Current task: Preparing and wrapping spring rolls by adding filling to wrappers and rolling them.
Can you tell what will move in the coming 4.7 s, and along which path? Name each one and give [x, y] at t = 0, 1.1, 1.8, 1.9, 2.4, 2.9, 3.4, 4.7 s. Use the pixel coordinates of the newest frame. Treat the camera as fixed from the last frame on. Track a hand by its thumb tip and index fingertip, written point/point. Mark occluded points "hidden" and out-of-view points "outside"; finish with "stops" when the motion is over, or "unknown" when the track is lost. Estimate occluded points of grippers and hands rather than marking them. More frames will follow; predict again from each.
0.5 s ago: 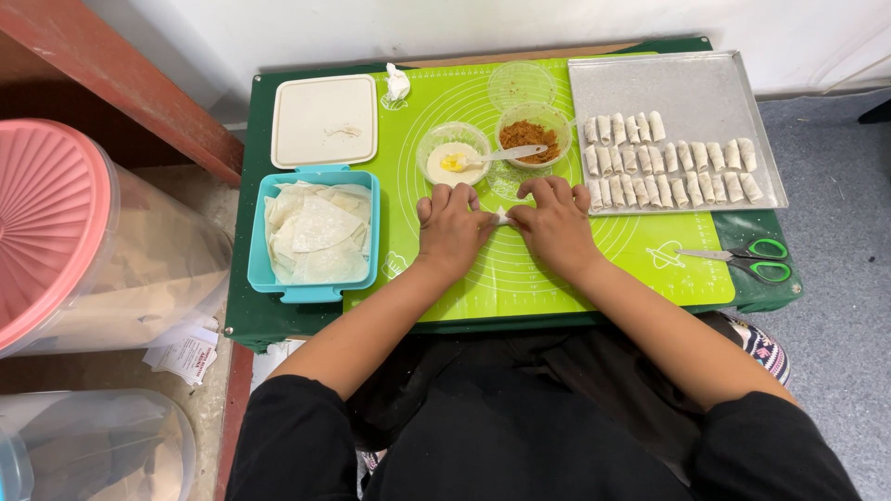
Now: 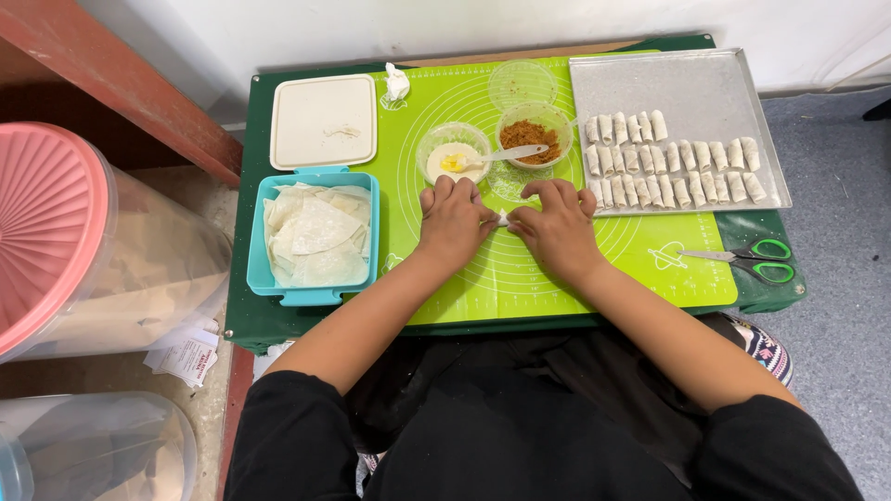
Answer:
small white spring roll: [504, 220] [502, 221] [501, 220] [501, 219] [502, 219] [500, 218] [498, 219] [673, 126]
left hand: [490, 225]/[491, 221] [492, 226]/[492, 227] [491, 226]/[490, 223] [491, 228]/[490, 225] [487, 225]/[489, 221] [490, 228]/[490, 221] [488, 222]/[488, 221] [519, 217]/[501, 191]
right hand: [510, 224]/[516, 221] [511, 221]/[515, 220] [513, 222]/[515, 220] [514, 224]/[515, 221] [513, 216]/[516, 215] [511, 219]/[514, 216] [512, 215]/[508, 213] [683, 122]/[686, 115]

